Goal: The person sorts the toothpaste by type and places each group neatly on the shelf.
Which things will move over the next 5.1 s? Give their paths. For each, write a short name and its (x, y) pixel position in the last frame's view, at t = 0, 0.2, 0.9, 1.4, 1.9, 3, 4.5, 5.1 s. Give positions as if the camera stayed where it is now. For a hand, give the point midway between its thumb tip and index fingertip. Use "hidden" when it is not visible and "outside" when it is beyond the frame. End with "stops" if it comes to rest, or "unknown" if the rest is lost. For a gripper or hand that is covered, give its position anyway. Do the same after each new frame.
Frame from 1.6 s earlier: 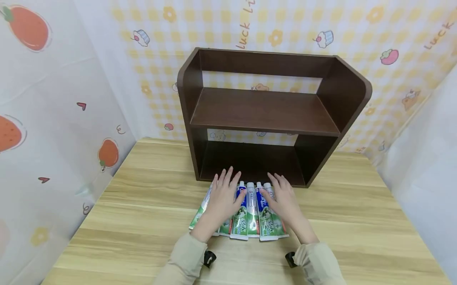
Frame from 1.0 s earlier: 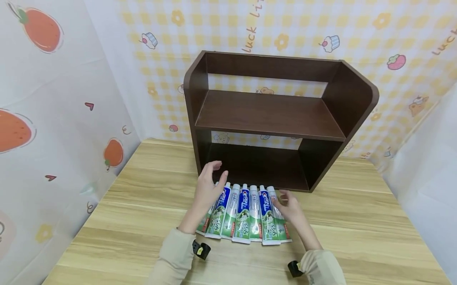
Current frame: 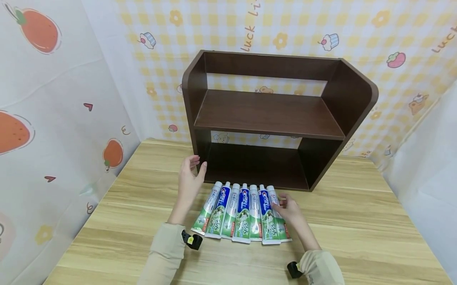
silver and green toothpaste tube: (278, 214) (278, 214) (278, 214) (278, 214) (278, 214) (278, 214) (293, 207) (293, 204)
right hand: (274, 202) (275, 203) (275, 204) (274, 206) (274, 206) (274, 213) (289, 202) (289, 199)

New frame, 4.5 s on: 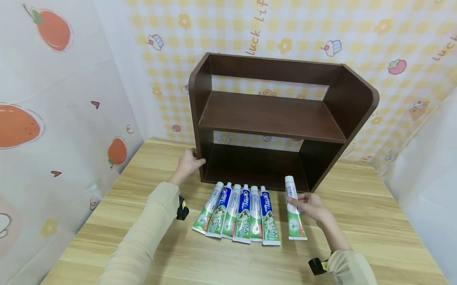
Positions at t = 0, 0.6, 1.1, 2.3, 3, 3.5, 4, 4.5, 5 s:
silver and green toothpaste tube: (293, 208) (294, 205) (296, 196) (293, 177) (293, 175) (291, 172) stops
right hand: (290, 203) (290, 200) (293, 188) (291, 172) (291, 169) (288, 166) (284, 167) (287, 168) (290, 168)

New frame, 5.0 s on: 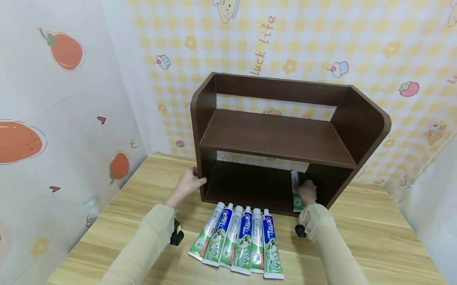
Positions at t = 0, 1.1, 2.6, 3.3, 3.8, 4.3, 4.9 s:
right hand: (296, 188) (295, 190) (277, 217) (268, 236) (268, 239) (268, 241) (269, 243)

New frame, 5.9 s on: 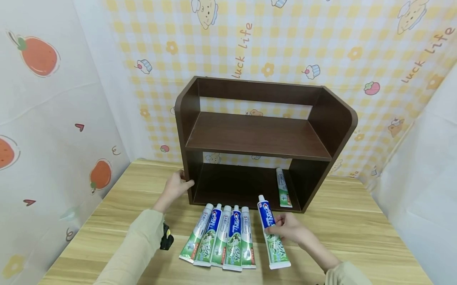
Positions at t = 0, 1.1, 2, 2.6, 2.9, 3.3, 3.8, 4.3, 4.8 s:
blue and green Crest toothpaste tube: (271, 232) (292, 208) (303, 178) (304, 154) (303, 148) (302, 141) (301, 136) stops
right hand: (269, 231) (288, 205) (301, 175) (301, 151) (300, 145) (299, 138) (298, 133) stops

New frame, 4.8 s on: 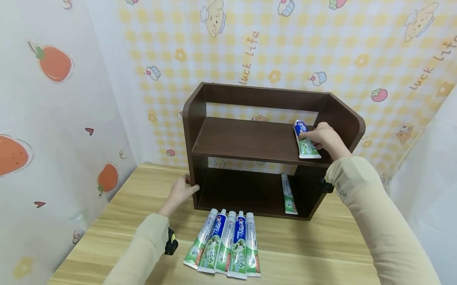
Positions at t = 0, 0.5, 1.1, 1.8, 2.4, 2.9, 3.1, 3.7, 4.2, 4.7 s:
right hand: (305, 136) (304, 137) (306, 138) (309, 133) (309, 135) (296, 152) (289, 165) (272, 187) (262, 206) (256, 221)

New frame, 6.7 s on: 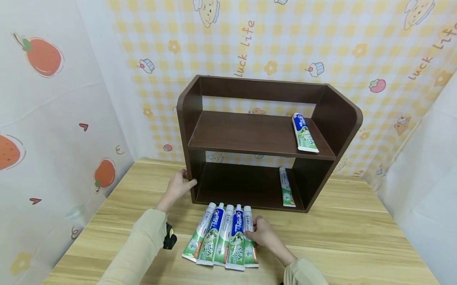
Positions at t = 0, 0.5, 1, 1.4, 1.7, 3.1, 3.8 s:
silver and green toothpaste tube: (249, 236) (251, 237) (257, 231) (260, 225) (261, 219) (264, 194) (261, 190)
right hand: (246, 233) (249, 234) (255, 227) (258, 220) (259, 215) (263, 190) (261, 187)

